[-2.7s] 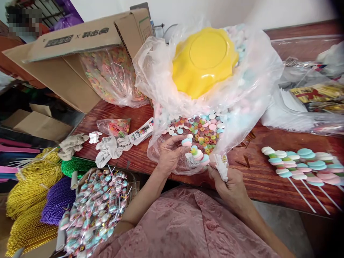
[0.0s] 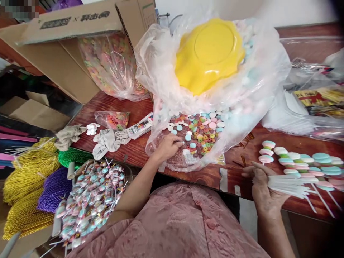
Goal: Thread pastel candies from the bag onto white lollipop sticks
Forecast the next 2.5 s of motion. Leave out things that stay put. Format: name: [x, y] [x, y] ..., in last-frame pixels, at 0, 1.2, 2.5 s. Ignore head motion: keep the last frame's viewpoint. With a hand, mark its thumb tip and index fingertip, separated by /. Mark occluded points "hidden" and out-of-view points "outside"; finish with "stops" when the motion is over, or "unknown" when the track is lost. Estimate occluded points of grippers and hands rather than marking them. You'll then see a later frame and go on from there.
bundle of white lollipop sticks: hidden [289, 163] [215, 159]
light blue marshmallow: hidden [188, 141] [196, 139]
left hand: [183, 144]/[186, 145] [191, 142]/[192, 138] [199, 141]/[197, 134]

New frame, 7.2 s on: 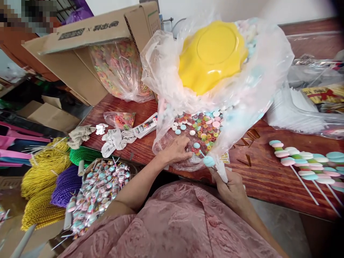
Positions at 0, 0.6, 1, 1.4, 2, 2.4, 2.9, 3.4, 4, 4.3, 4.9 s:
bundle of white lollipop sticks: [221, 170] [229, 163] [228, 164] [217, 167] [216, 163] [216, 162] [211, 166] [241, 161] [233, 164] [223, 161] [213, 156]
white stick skewering blue and white candies: [209, 162] [214, 156] [215, 159] [207, 159] [204, 158] [204, 155] [201, 156] [221, 152] [216, 155] [209, 154] [202, 152]
light blue marshmallow: [209, 162] [214, 156] [215, 159] [207, 160] [205, 158] [206, 157] [204, 159] [224, 158] [220, 159] [213, 158] [207, 156]
dark red gummy ring: hidden hidden hidden hidden [195, 150] [197, 149] [197, 151] [221, 152] [215, 154] [208, 153] [202, 152]
blue and white marshmallow: hidden hidden hidden hidden hidden hidden hidden hidden hidden [174, 128] [196, 142]
left hand: [190, 152]/[190, 148] [189, 140]/[191, 141] [183, 143]/[188, 145] [189, 146]/[193, 145] [197, 149]/[192, 146] [198, 148]/[196, 147] [197, 153]/[194, 146] [188, 136]/[187, 133] [175, 131]/[177, 129] [172, 132]/[175, 129] [202, 148]/[199, 140]
right hand: [213, 173]/[216, 184] [214, 165]/[218, 178] [215, 168]/[219, 180] [212, 170]/[214, 180] [209, 168]/[214, 179] [211, 167]/[213, 177] [212, 171]/[208, 176] [219, 165]/[223, 178] [219, 169]/[222, 180] [214, 166]/[220, 179] [208, 158]/[207, 168]

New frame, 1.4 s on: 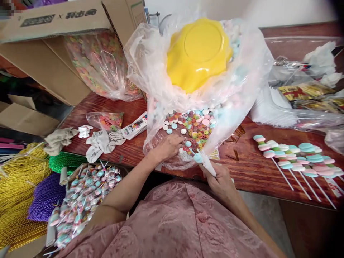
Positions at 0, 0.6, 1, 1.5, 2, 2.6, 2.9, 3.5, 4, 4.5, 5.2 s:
bundle of white lollipop sticks: [208, 165] [206, 161] [207, 160] [202, 164] [229, 157] [222, 161] [213, 159] [204, 154] [213, 158] [227, 163] [227, 164]
white stick skewering blue and white candies: [198, 158] [195, 156] [195, 154] [192, 155] [211, 150] [206, 153] [199, 152] [193, 150] [193, 148] [196, 148] [199, 149]
light blue marshmallow: [198, 158] [196, 157] [197, 155] [195, 158] [214, 155] [210, 157] [204, 156] [198, 154] [197, 153] [201, 153] [203, 154]
dark red gummy ring: hidden [186, 150] [188, 149] [188, 150] [211, 150] [206, 152] [199, 152] [193, 150] [192, 147] [196, 148] hidden
blue and white marshmallow: hidden hidden hidden hidden hidden hidden [164, 128] [186, 142] [185, 138] [189, 141] [197, 145]
left hand: [180, 145]/[185, 144] [188, 148]/[183, 145] [189, 147]/[187, 147] [188, 153]/[185, 146] [179, 136]/[177, 132] [165, 131]/[167, 129] [163, 132]/[166, 129] [193, 147]/[189, 139] [188, 141]/[188, 135] [192, 145]/[193, 140] [199, 148]/[201, 142]
right hand: [203, 168]/[205, 177] [201, 166]/[205, 176] [202, 165]/[204, 174] [203, 168]/[199, 174] [209, 162]/[214, 175] [210, 166]/[212, 177] [205, 164]/[210, 176] [199, 157]/[199, 166] [203, 165]/[201, 171] [205, 164]/[201, 159] [207, 164]/[203, 162]

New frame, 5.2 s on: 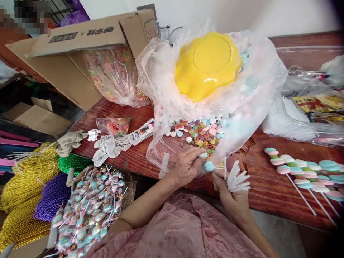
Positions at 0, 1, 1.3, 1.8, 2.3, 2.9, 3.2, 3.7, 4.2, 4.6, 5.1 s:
bundle of white lollipop sticks: [236, 179] [272, 172] [263, 177] [256, 179] [226, 174] [232, 173] [231, 173] [248, 171] [239, 176] [235, 175] [223, 174]
white stick skewering blue and white candies: [206, 161] [233, 152] [226, 155] [222, 156] [200, 157] [205, 155] [207, 159] [218, 154] [210, 158] [208, 158] [201, 158]
light blue marshmallow: [209, 166] [238, 161] [232, 165] [228, 165] [208, 165] [211, 164] [211, 165] [223, 163] [217, 166] [215, 166] [208, 167]
dark red gummy ring: hidden [235, 156] [229, 160] [225, 161] [204, 162] [208, 159] [212, 159] [220, 158] [213, 162] [211, 162] [204, 163]
blue and white marshmallow: [203, 156] [232, 151] [226, 154] [222, 155] [200, 157] [204, 155] [206, 158] [217, 154] [209, 158] [208, 158] [201, 158]
white pastel striped marshmallow: hidden hidden hidden hidden hidden hidden hidden hidden [180, 134] [182, 137] [190, 146]
left hand: [205, 159]/[208, 152] [186, 144]/[189, 139] [192, 142]/[194, 143] [205, 142]/[200, 144] [195, 149]/[190, 147] [201, 154]/[202, 151] [208, 162]/[209, 156] [167, 135]/[170, 134] [180, 134]/[181, 135] [183, 139]/[185, 138] [193, 149]/[190, 142]
right hand: [214, 177]/[209, 174] [237, 168]/[235, 177] [233, 171]/[233, 181] [231, 173]/[226, 172] [216, 178]/[209, 179] [216, 175]/[211, 175] [214, 174]/[211, 179] [224, 170]/[221, 174] [219, 176]/[218, 182] [220, 178]/[216, 180] [216, 179]/[212, 183]

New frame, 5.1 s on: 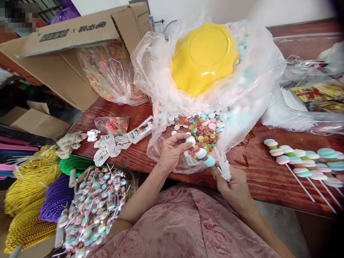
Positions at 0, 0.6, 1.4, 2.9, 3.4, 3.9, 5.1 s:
bundle of white lollipop sticks: [224, 167] [226, 171] [214, 165] hidden hidden [306, 193] [265, 178]
white stick skewering blue and white candies: [201, 153] [201, 155] [201, 153] hidden [261, 154] stops
light blue marshmallow: [209, 161] [210, 163] [205, 160] hidden [261, 161] stops
blue and white marshmallow: [201, 153] [200, 155] [200, 153] hidden [260, 154] stops
white pastel striped marshmallow: [190, 141] [194, 145] [195, 144] hidden [258, 144] stops
left hand: [194, 144]/[190, 137] [195, 150]/[197, 145] [197, 151]/[198, 142] [212, 147]/[210, 138] [181, 141]/[180, 138] [186, 147]/[184, 147] [178, 145]/[180, 141]
right hand: [217, 173]/[213, 177] [219, 175]/[211, 176] [214, 173]/[205, 170] unknown

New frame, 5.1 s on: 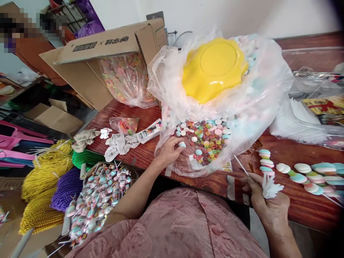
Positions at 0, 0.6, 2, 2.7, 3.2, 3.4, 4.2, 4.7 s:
bundle of white lollipop sticks: [270, 188] [264, 189] [225, 176] [220, 174] [215, 171] [214, 173] [231, 172] [274, 174]
white lollipop stick: [242, 167] [228, 167] [203, 166] [203, 162] [203, 162] [202, 162] [208, 165] [238, 157]
light blue marshmallow: [182, 145] [181, 152] [184, 144] [192, 150] [196, 152] [198, 152] [202, 152] [241, 163]
left hand: [183, 148]/[186, 144] [181, 153]/[183, 153] [185, 148]/[180, 146] [195, 156]/[192, 146] [196, 155]/[197, 150] [195, 154]/[199, 152] [204, 159]/[206, 149] [211, 145]/[212, 147]
right hand: [248, 180]/[245, 176] [237, 179]/[233, 175] [215, 180]/[208, 180] [220, 181]/[215, 186] [219, 180]/[209, 176] [216, 179]/[208, 178] [211, 173]/[207, 172] [240, 171]/[236, 171]

